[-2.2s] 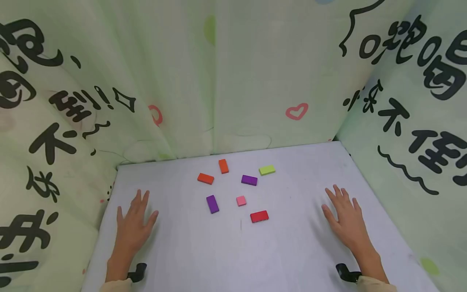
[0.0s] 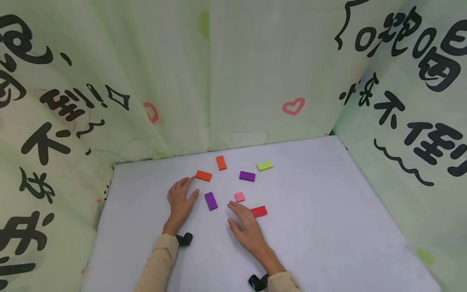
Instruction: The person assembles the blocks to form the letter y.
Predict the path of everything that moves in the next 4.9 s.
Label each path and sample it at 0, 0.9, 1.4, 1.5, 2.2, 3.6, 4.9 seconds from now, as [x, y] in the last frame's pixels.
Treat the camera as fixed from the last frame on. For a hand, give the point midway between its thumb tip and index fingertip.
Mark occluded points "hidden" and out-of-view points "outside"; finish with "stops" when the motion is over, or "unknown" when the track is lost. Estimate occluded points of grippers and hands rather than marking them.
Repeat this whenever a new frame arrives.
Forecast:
purple rectangular block: [211, 201] [211, 201] [210, 200] [210, 200] [211, 199] [206, 192] [207, 190]
left hand: [203, 182] [210, 174] [211, 173] [212, 173] [211, 177] [204, 182] [206, 183]
right hand: [235, 211] [219, 203] [218, 202] [218, 202] [218, 201] [215, 193] [230, 188]

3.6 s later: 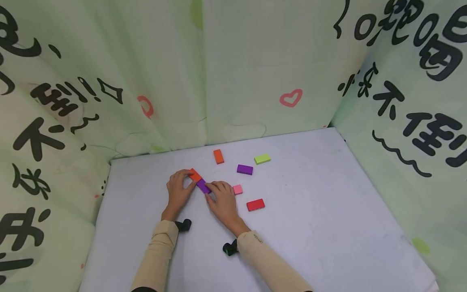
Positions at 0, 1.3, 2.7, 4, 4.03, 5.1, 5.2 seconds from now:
small pink square block: [238, 189] hidden [231, 192] [213, 193] stops
right hand: [213, 188] [228, 182] [238, 191] [219, 191] stops

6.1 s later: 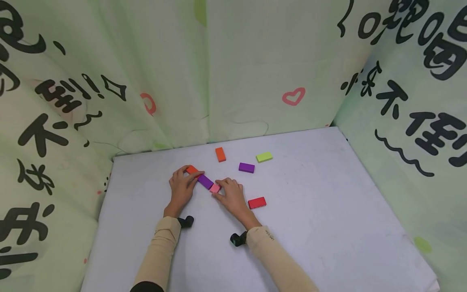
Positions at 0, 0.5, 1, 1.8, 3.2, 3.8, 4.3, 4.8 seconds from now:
purple rectangular block: [247, 168] [247, 168] [247, 168] [246, 167] [228, 174] [225, 174] [224, 174] [220, 176]
right hand: [221, 186] [231, 179] [245, 170] [249, 166] [232, 175] [230, 175] [228, 176] [226, 178]

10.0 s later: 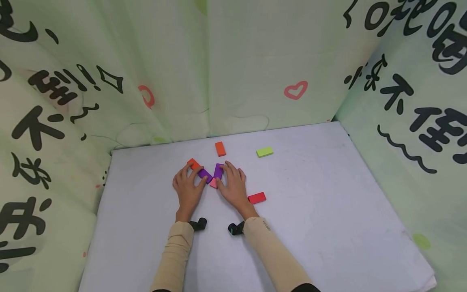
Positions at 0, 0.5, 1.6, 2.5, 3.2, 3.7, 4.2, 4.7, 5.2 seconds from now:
orange rectangular block: [220, 148] [220, 148] [220, 151] [221, 152] [221, 156] stops
right hand: [226, 171] [228, 161] [229, 153] [229, 149] [229, 153] [229, 154] stops

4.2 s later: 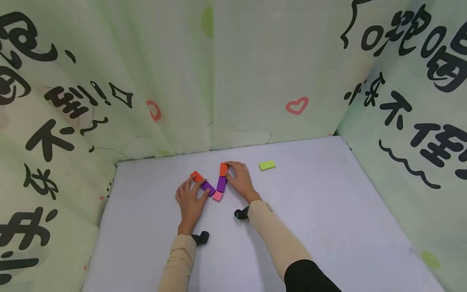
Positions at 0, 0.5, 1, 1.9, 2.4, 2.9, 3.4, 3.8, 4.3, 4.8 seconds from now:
right hand: [232, 167] [232, 168] [233, 168] [230, 174] [229, 179] [227, 185] [227, 186] [226, 186] [227, 186] [236, 185]

